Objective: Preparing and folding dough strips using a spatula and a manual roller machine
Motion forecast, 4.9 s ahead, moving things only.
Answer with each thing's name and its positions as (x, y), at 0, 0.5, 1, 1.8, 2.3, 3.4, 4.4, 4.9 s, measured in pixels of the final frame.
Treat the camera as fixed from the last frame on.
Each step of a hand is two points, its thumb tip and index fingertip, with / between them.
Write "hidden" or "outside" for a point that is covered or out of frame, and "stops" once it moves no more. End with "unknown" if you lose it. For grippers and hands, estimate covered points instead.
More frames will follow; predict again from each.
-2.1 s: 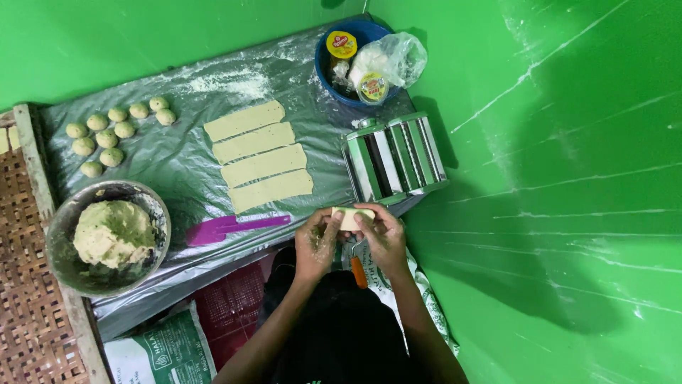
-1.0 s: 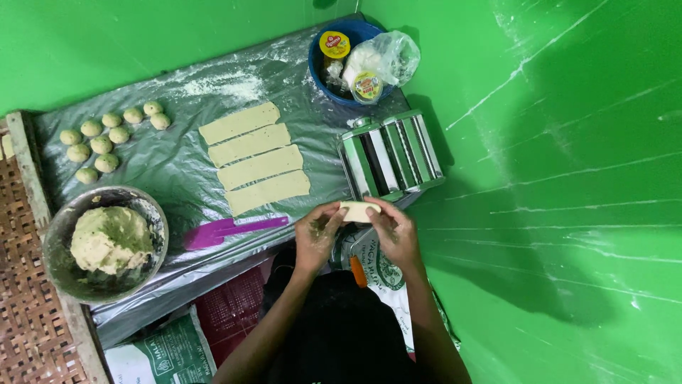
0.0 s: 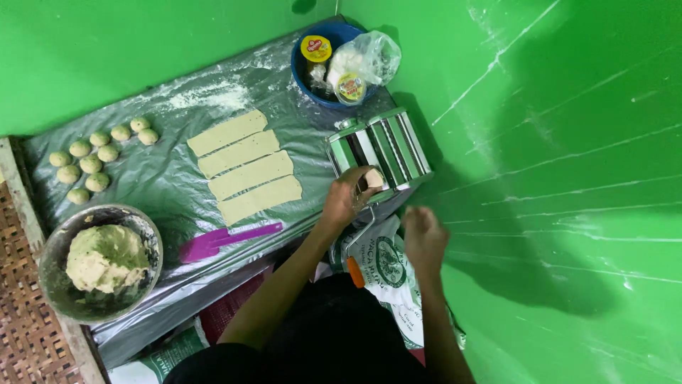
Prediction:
pale dough piece: (373, 178) (367, 181) (369, 181) (364, 179) (363, 179) (363, 182) (356, 190) (355, 194)
metal crank with orange handle: (355, 272) (340, 269) (389, 261) (404, 250) (390, 241) (412, 232) (391, 250) (401, 238)
left hand: (377, 189)/(371, 169) (372, 189)/(367, 169) (376, 191)/(369, 168) (372, 187)/(366, 166) (373, 186)/(367, 166) (373, 188)/(366, 166) (328, 186)/(327, 180) (341, 200)/(344, 192)
right hand: (408, 210)/(415, 208) (327, 268)/(333, 275) (378, 264)/(383, 273) (398, 255)/(394, 246) (389, 240)/(385, 250) (403, 225)/(405, 231) (379, 248)/(389, 270) (390, 235)/(397, 251)

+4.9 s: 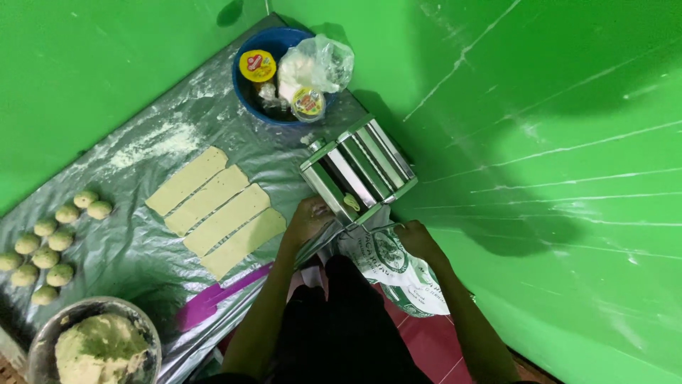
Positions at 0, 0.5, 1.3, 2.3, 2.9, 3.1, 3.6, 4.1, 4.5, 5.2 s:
pale dough piece: (350, 203) (326, 216) (318, 219) (314, 229) (290, 262) (301, 267) (319, 253) (314, 252) (306, 272) (307, 279)
metal crank with orange handle: (406, 230) (353, 272) (415, 232) (374, 312) (373, 326) (373, 331) (373, 343) stops
left hand: (337, 214)/(338, 204) (327, 206)/(330, 208) (307, 216)/(314, 207) (295, 241)/(296, 233) (291, 276)/(290, 234) (301, 274)/(298, 240) (287, 280)/(286, 269) (298, 275)/(286, 257) (304, 276)/(303, 262) (303, 292)/(303, 272)
right hand: (393, 227)/(404, 241) (344, 270)/(357, 281) (401, 225)/(413, 241) (365, 280)/(379, 299) (351, 265)/(335, 273) (342, 240)/(321, 256) (355, 219)/(343, 209) (339, 237)/(326, 223) (308, 278)/(295, 263) (344, 273)/(321, 244)

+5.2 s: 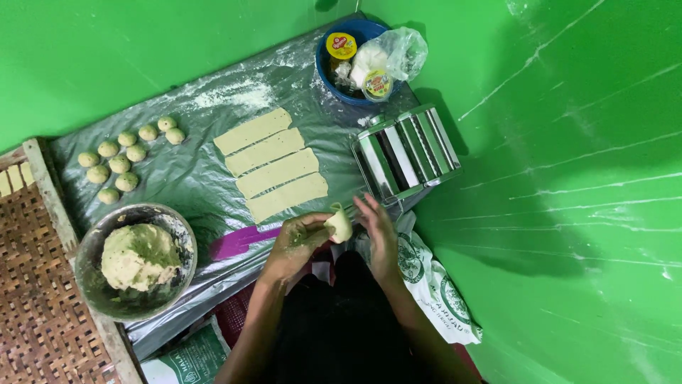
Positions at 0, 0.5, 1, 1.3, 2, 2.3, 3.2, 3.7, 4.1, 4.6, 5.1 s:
pale dough piece: (339, 225) (344, 217) (342, 214) (339, 214) (352, 233) (352, 233) (358, 223) (367, 222) (401, 177) (404, 177) (399, 180)
metal crank with orange handle: (394, 276) (394, 276) (394, 276) (394, 276) (394, 276) (394, 276) (394, 276) (394, 276) (394, 276) (394, 276) (392, 261)
left hand: (335, 232)/(338, 217) (334, 225)/(326, 212) (339, 221)/(338, 209) (331, 222)/(340, 212) (350, 229)/(351, 229) (347, 227)/(351, 232) (364, 233)/(357, 219) (364, 216)/(363, 209) (392, 172)/(398, 163) (401, 185)/(413, 168) (395, 183)/(403, 175)
right hand: (377, 223)/(357, 201) (356, 211)/(355, 208) (338, 225)/(345, 213) (338, 229)/(338, 214) (362, 211)/(358, 227) (367, 210)/(359, 230) (367, 225)/(367, 203) (373, 222)/(378, 211) (402, 180)/(414, 181) (402, 181)/(413, 179) (380, 267)/(377, 265)

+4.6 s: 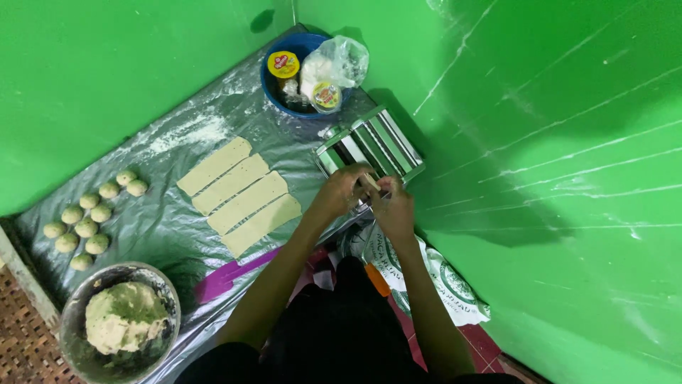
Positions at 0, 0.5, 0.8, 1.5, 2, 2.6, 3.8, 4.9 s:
pale dough piece: (370, 182) (368, 184) (364, 183) (365, 186) (368, 187) (362, 189) (337, 202) (324, 212)
metal crank with orange handle: (377, 279) (374, 269) (410, 248) (425, 221) (373, 251) (405, 252) (361, 272) (372, 254)
left hand: (368, 192)/(376, 172) (365, 189)/(370, 179) (361, 189)/(366, 178) (357, 157)/(350, 177) (356, 160)/(346, 182) (345, 169)/(337, 184) (337, 206)/(334, 190) (314, 218)/(309, 204)
right hand: (369, 187)/(378, 183) (366, 275)/(365, 273) (395, 251)/(400, 248) (414, 221)/(424, 231) (366, 249)/(373, 263) (393, 259)/(405, 270) (350, 275)/(368, 289) (363, 252)/(374, 263)

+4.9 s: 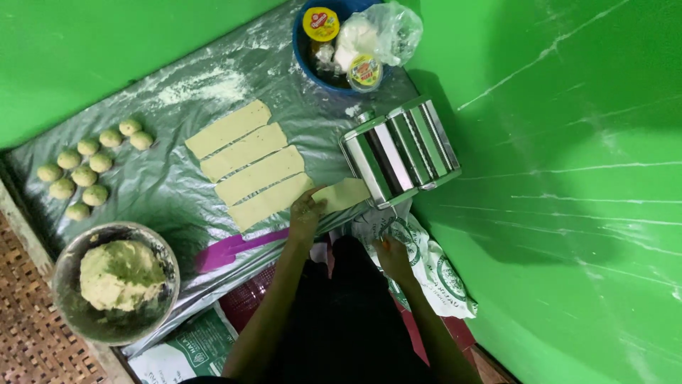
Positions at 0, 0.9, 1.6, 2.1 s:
pale dough piece: (341, 195) (335, 229) (347, 230) (355, 229)
metal crank with orange handle: (386, 247) (406, 261) hidden hidden
left hand: (330, 200)/(327, 183) (303, 220)/(308, 212) (305, 224)/(308, 219) (306, 227)/(305, 225)
right hand: (373, 240)/(383, 252) (356, 209)/(347, 220) (393, 209)/(371, 219) (413, 214)/(396, 218)

